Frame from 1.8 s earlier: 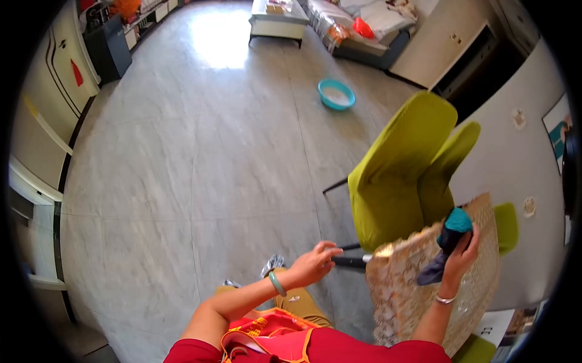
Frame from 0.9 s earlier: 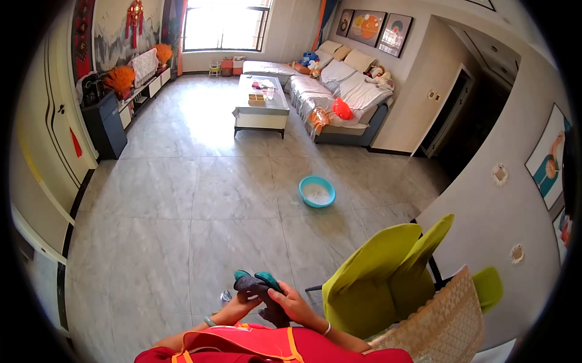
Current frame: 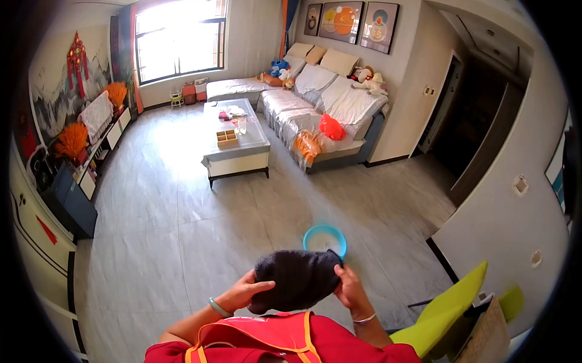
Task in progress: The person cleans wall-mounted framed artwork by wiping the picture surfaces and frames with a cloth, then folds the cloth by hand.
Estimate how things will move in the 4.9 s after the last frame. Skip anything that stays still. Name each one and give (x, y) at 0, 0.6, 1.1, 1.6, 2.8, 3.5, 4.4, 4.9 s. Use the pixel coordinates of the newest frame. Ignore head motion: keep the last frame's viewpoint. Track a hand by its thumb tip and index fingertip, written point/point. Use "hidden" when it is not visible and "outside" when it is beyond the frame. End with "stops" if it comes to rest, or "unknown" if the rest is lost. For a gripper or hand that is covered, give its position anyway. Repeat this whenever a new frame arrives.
dark gray and teal cloth: (296, 280) (265, 177) (286, 136) (293, 109) (298, 91) (288, 73) (325, 74) (350, 57)
left hand: (274, 282)/(279, 270) (251, 160)/(259, 165) (269, 128)/(274, 127) (276, 106)/(277, 106) (289, 88)/(289, 90) (284, 71)/(285, 72) (320, 73)/(323, 72) (345, 56)/(347, 56)
right hand: (338, 266)/(327, 260) (288, 173)/(285, 176) (310, 137)/(309, 139) (314, 106)/(315, 109) (309, 90)/(310, 91) (294, 73)/(294, 75) (333, 70)/(333, 72) (360, 56)/(361, 57)

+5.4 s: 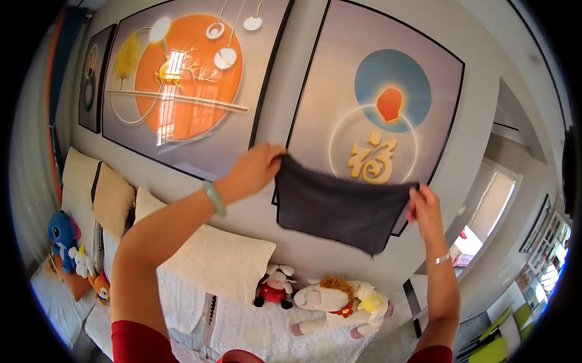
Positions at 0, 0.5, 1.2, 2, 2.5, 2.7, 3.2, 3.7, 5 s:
dark gray and teal cloth: (342, 207) (349, 93) (321, 116) (321, 104) (354, 26) (357, 28) (425, 57) (435, 114) (389, 96)
left hand: (277, 160)/(282, 153) (313, 51)/(308, 44) (318, 100)/(324, 87) (329, 79)/(334, 63) (348, 14)/outside (345, 11)/outside (424, 50)/(420, 34) (439, 101)/(441, 84) (388, 90)/(388, 68)
right hand: (412, 189)/(411, 197) (395, 65)/(396, 68) (336, 111)/(342, 105) (329, 119)/(336, 100) (371, 29)/(367, 16) (370, 28)/(368, 15) (442, 58)/(440, 46) (443, 117)/(448, 106) (397, 88)/(405, 79)

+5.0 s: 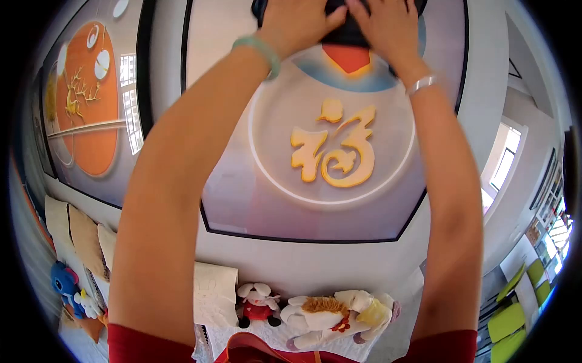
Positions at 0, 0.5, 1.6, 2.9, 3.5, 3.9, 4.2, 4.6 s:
dark gray and teal cloth: (344, 25) (321, 237) (228, 149) outside (197, 116) (224, 238) (287, 246) (387, 252)
left hand: (338, 14)/outside (309, 254)/(320, 232) (233, 178)/(214, 145) outside (199, 152)/(189, 120) (221, 261)/(218, 244) (276, 266)/(282, 255) (376, 266)/(383, 260)
right hand: (357, 10)/outside (325, 252)/(331, 243) (240, 156)/(238, 138) outside (203, 106)/(196, 88) (222, 244)/(216, 234) (291, 252)/(286, 246) (395, 253)/(392, 246)

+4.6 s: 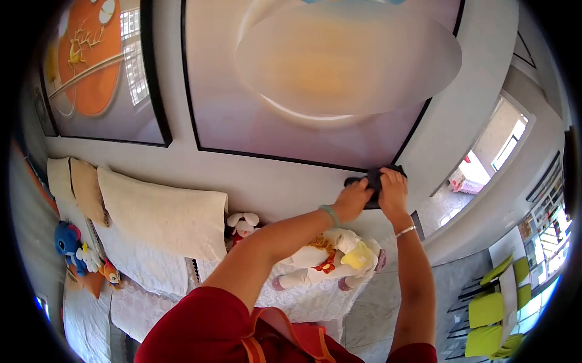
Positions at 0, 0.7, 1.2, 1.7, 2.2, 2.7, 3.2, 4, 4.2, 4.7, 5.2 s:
dark gray and teal cloth: (375, 185) (233, 260) (145, 230) (94, 201) (107, 205) (87, 78) (100, 61) (99, 54) (84, 60) (96, 53) (108, 2)
left hand: (363, 199)/(370, 194) (213, 271)/(227, 270) (126, 244)/(126, 230) (73, 194)/(70, 177) (75, 183)/(83, 179) (70, 61)/(70, 64) (98, 47)/(97, 34) (99, 34)/(101, 24) (98, 37)/(100, 26) (89, 45)/(93, 34) (100, 11)/outside
right hand: (383, 188)/(381, 179) (246, 249)/(235, 238) (173, 226)/(169, 213) (89, 198)/(94, 187) (128, 216)/(132, 206) (87, 91)/(90, 77) (89, 62)/(93, 49) (94, 67)/(95, 59) (73, 87)/(72, 75) (96, 51)/(106, 36) outside

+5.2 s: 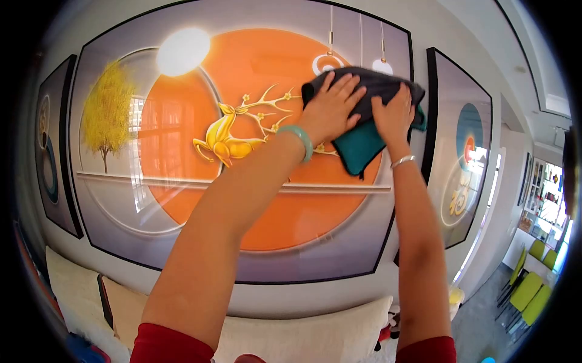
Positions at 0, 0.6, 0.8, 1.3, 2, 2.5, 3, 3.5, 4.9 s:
dark gray and teal cloth: (366, 111) (373, 59) (357, 54) (195, 47) (219, 97) (381, 130) (276, 129) (152, 239) (170, 234)
left hand: (358, 115)/(364, 88) (368, 66)/(363, 37) (348, 62)/(345, 35) (184, 60)/(171, 39) (213, 111)/(196, 86) (376, 148)/(375, 116) (271, 154)/(257, 116) (160, 254)/(141, 243) (181, 252)/(162, 238)
right hand: (379, 96)/(402, 83) (380, 34)/(395, 25) (369, 28)/(385, 20) (192, 25)/outside (217, 75)/(213, 53) (389, 114)/(396, 95) (283, 102)/(290, 74) (140, 237)/(130, 228) (160, 234)/(150, 219)

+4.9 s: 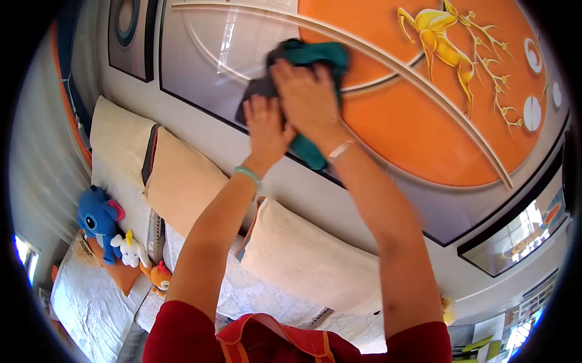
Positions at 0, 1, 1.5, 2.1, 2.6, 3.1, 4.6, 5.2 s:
dark gray and teal cloth: (295, 96) (424, 230) (469, 220) (415, 232) (420, 226) (416, 35) outside outside
left hand: (292, 123)/(275, 98) (409, 249)/(414, 234) (457, 233)/(469, 215) (408, 235)/(417, 227) (407, 235)/(414, 228) (389, 37)/(404, 4) unknown
right hand: (286, 90)/(280, 68) (430, 239)/(431, 225) (480, 219)/(491, 206) (422, 235)/(432, 227) (427, 235)/(438, 221) (442, 30)/(458, 8) unknown

